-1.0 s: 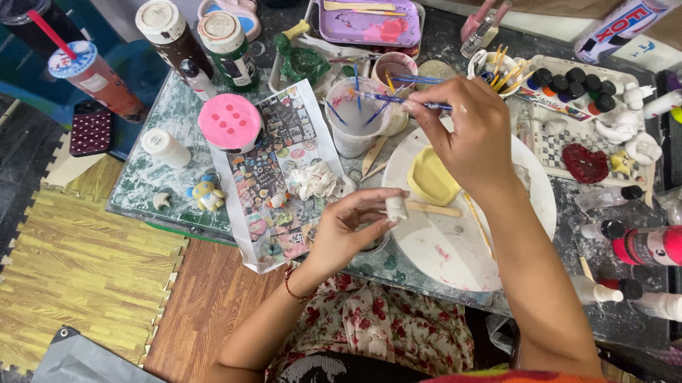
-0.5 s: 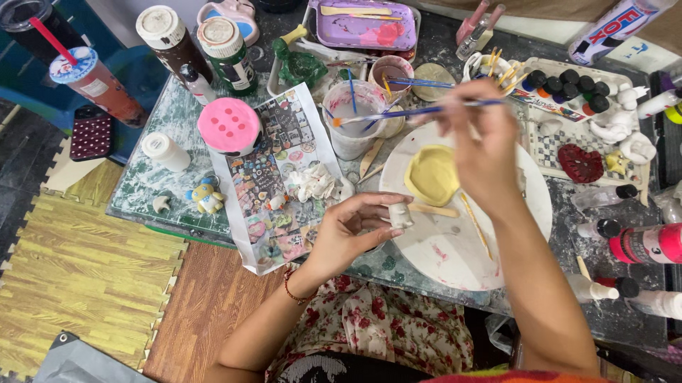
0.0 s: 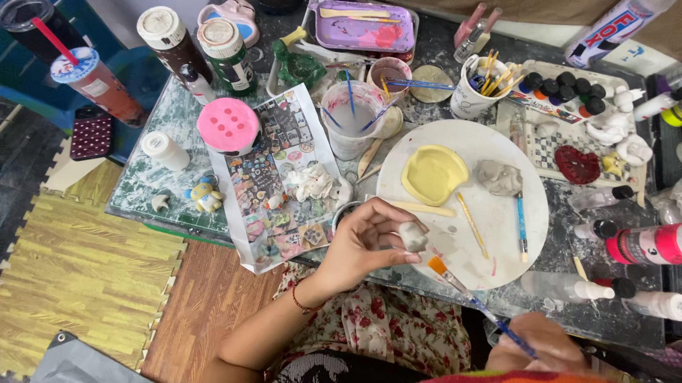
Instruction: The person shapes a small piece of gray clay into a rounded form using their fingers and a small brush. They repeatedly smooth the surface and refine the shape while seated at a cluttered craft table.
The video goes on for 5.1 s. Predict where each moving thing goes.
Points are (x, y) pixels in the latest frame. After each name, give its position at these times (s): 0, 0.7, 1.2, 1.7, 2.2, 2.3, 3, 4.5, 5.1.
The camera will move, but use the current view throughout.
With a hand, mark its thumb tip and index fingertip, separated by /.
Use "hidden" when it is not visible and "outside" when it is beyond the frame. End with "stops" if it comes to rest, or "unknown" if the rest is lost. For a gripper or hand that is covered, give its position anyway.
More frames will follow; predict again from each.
small gray clay piece: (412, 236) (419, 244) (424, 246) (427, 248) (425, 244) (424, 243) (425, 242) (453, 270) (440, 258)
blue paintbrush with orange bristles: (485, 310) (477, 314) (481, 319) (502, 320) (481, 312) (476, 313) (473, 314) (544, 258) (550, 304)
left hand: (409, 257)/(406, 224) (413, 260)/(413, 228) (417, 264)/(415, 233) (416, 264)/(414, 233) (421, 264)/(411, 233) (424, 266)/(411, 231) (425, 263)/(413, 229) (439, 295)/(451, 251) (431, 274)/(443, 239)
right hand: (516, 315)/(517, 293) (499, 357)/(499, 332) (501, 353)/(500, 334) (527, 338)/(519, 326) (513, 347)/(516, 340) (505, 346)/(507, 342) (505, 347)/(505, 342) (459, 283)/(505, 294) (583, 352)/(545, 302)

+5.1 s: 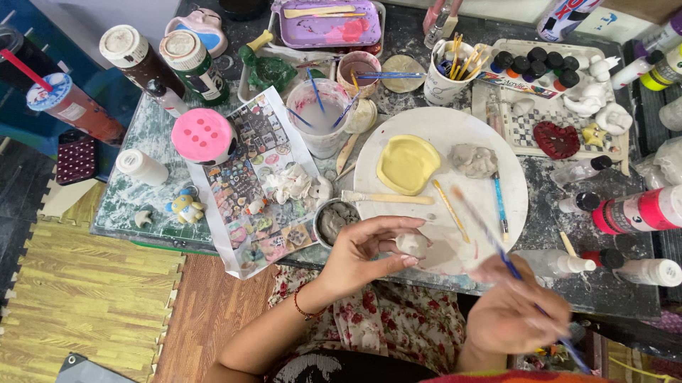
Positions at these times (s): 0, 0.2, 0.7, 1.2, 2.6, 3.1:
small gray clay piece: (412, 245) (411, 252) (413, 238) (417, 232) (408, 239) (406, 242)
blue paintbrush with orange bristles: (520, 280) (530, 298) (544, 301) (515, 294) (501, 295) (510, 303)
left hand: (405, 261)/(414, 226) (409, 269)/(417, 236) (414, 254)/(421, 226) (416, 247)/(424, 220) (404, 257)/(412, 226) (401, 261)/(412, 228)
right hand: (552, 323)/(516, 278) (593, 334)/(548, 309) (605, 307)/(559, 308) (571, 309)/(540, 302) (541, 314)/(522, 285) (544, 322)/(500, 296)

